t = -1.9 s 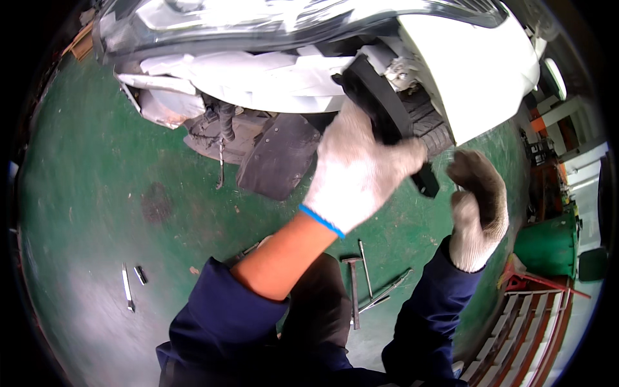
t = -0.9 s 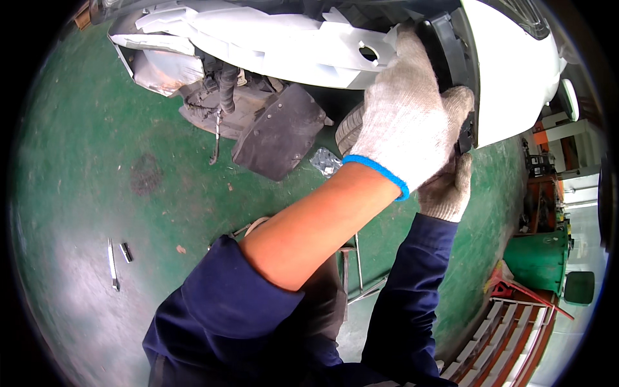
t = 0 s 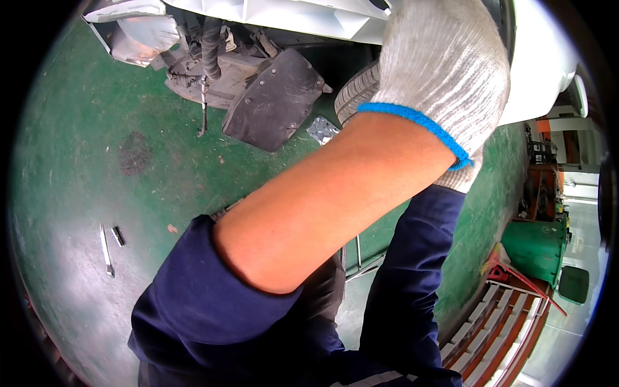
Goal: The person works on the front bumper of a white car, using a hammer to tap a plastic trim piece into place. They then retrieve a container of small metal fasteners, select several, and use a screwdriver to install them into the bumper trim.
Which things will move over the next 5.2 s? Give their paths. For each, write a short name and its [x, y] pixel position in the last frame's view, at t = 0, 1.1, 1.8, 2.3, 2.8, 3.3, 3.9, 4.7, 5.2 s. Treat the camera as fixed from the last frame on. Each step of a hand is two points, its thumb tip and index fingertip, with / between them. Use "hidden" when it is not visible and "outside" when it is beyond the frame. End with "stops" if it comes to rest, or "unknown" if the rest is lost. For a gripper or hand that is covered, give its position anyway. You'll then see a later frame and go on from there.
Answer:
black plastic trim bracket: hidden [454, 52] [453, 47] [454, 43] [481, 64] [481, 64] hidden hidden hidden
round metal can of fasteners: hidden [117, 34] [117, 34] [117, 34] [117, 34] [117, 34] [117, 34] [123, 60] [205, 168]
left hand: [489, 42]/[455, 12] [478, 51]/[450, 26] [479, 48]/[450, 20] [473, 50]/[440, 19] [325, 207]/[301, 138] [108, 272]/[105, 264] [107, 93]/[100, 80] [115, 81]/[117, 78] [183, 191]/[192, 184]
right hand: [485, 126]/[478, 103] [479, 124]/[474, 108] [470, 127]/[464, 115] [434, 155]/[425, 139] [351, 163]/[342, 154] [269, 169]/[265, 167] [196, 184]/[208, 159] [190, 191]/[203, 169] [240, 233]/[242, 218]

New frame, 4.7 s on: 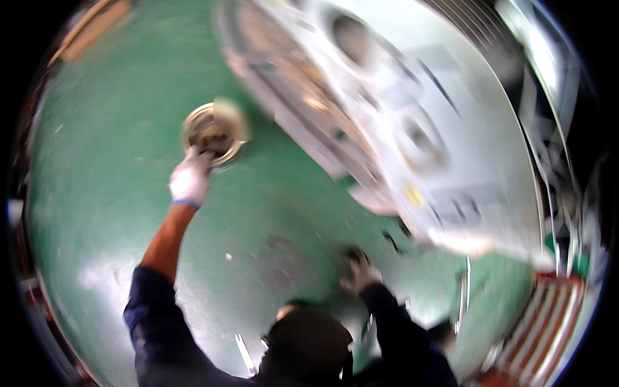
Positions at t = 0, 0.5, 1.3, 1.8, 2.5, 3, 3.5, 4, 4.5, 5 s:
round metal can of fasteners: [215, 134] [392, 275] [413, 281] [399, 294] stops
small metal screw: hidden hidden hidden hidden hidden [382, 295] [405, 312] [392, 316] hidden hidden
left hand: [208, 165]/[209, 159] [366, 296]/[374, 288] [391, 319]/[397, 305] [365, 307]/[373, 297] [351, 339]/[351, 335] [351, 330]/[352, 325] [398, 317]/[404, 305] [386, 319]/[391, 307] [352, 314]/[356, 306] [348, 336]/[349, 336]
right hand: [344, 282]/[349, 257] [392, 305]/[388, 291] [418, 303]/[416, 296] [442, 312]/[441, 306] [369, 281]/[369, 281] [390, 293]/[386, 288] [411, 312]/[405, 304] [424, 301]/[417, 292] [441, 279]/[436, 270] [434, 281]/[429, 273]

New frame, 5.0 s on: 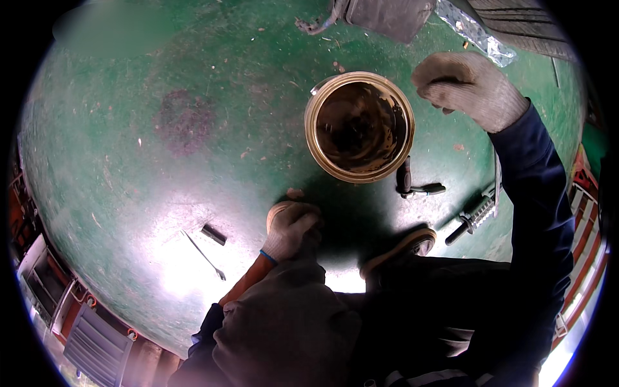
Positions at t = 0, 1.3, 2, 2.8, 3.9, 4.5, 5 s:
round metal can of fasteners: [360, 127] [399, 70] [372, 109] [371, 117] stops
ratchet driver with green handle: [405, 177] [405, 177] [405, 177] [405, 177] [405, 177] [408, 172] [535, 193]
small metal screw: hidden hidden hidden hidden [354, 182] [378, 176] [447, 93]
left hand: [312, 218]/[317, 218] [310, 217]/[316, 218] [337, 166]/[343, 158] [354, 219]/[361, 208] [338, 179]/[348, 162] [364, 181]/[374, 140] [438, 100]/[428, 52]
right hand: [431, 94]/[417, 82] [412, 132]/[407, 122] [461, 181]/[457, 171] [408, 210]/[399, 205] [431, 191]/[423, 169] [406, 192]/[417, 162] [537, 219]/[536, 179]

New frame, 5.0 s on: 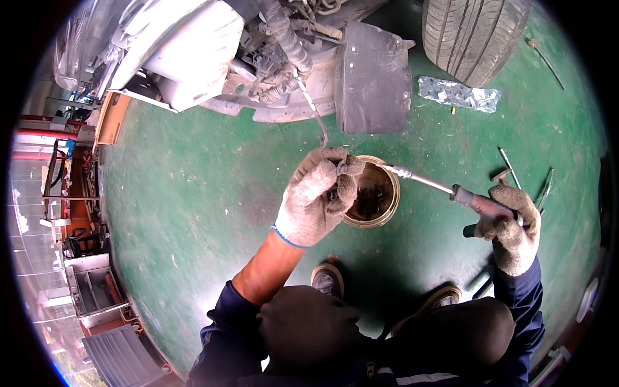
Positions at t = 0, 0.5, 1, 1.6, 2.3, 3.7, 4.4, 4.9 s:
ratchet driver with green handle: [476, 202] [464, 201] [518, 129] [495, 36] hidden hidden hidden outside
small metal screw: [342, 166] [362, 158] [470, 6] hidden hidden hidden hidden hidden
left hand: [324, 172]/[337, 151] [346, 160]/[356, 146] outside unknown
right hand: [496, 225]/[490, 192] [481, 232]/[477, 197] [544, 169]/[520, 122] [543, 68]/[490, 32] [519, 58]/[464, 22] unknown

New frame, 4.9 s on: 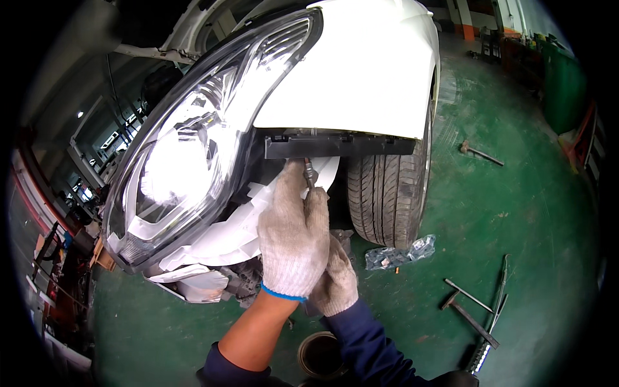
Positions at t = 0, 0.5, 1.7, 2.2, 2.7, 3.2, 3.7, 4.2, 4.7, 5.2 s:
ratchet driver with green handle: [310, 178] [308, 176] [311, 258] [307, 252] [301, 252] [311, 246] [306, 251] [304, 247] [304, 250] [310, 249]
left hand: [311, 195]/[296, 163] [308, 190]/[293, 163] [318, 177]/[314, 197] [311, 175]/[302, 183] [310, 171]/[303, 181] [313, 170]/[308, 183] [315, 168]/[309, 188] [317, 170]/[308, 186] [316, 214]/[301, 210] [317, 220]/[298, 209]
right hand: [333, 256]/[315, 228] [320, 257]/[304, 230] [339, 255]/[288, 248] [330, 269]/[302, 254] [326, 264]/[297, 246] [327, 262]/[292, 246] [331, 255]/[290, 244] [329, 256]/[297, 241] [305, 280]/[298, 247] [305, 270]/[308, 238]

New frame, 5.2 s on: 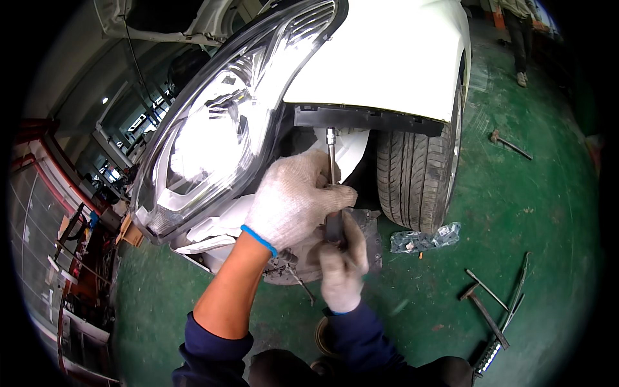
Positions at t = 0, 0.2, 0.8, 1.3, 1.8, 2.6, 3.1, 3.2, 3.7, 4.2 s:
left hand: [342, 196]/[324, 185] [342, 195]/[322, 183] [336, 114]/[326, 143] [333, 116]/[327, 154] [335, 118]/[334, 165] [336, 118]/[336, 160] [332, 118]/[332, 163] [334, 119]/[333, 164] [337, 115]/[335, 162] [333, 116]/[331, 157]
right hand: [328, 245]/[333, 214] [333, 241]/[322, 220] [347, 232]/[329, 211] [338, 227]/[331, 207] [335, 226]/[336, 203] [328, 235]/[335, 205] [340, 229]/[322, 213] [352, 232]/[313, 221] [332, 229]/[327, 208] [350, 226]/[327, 206]

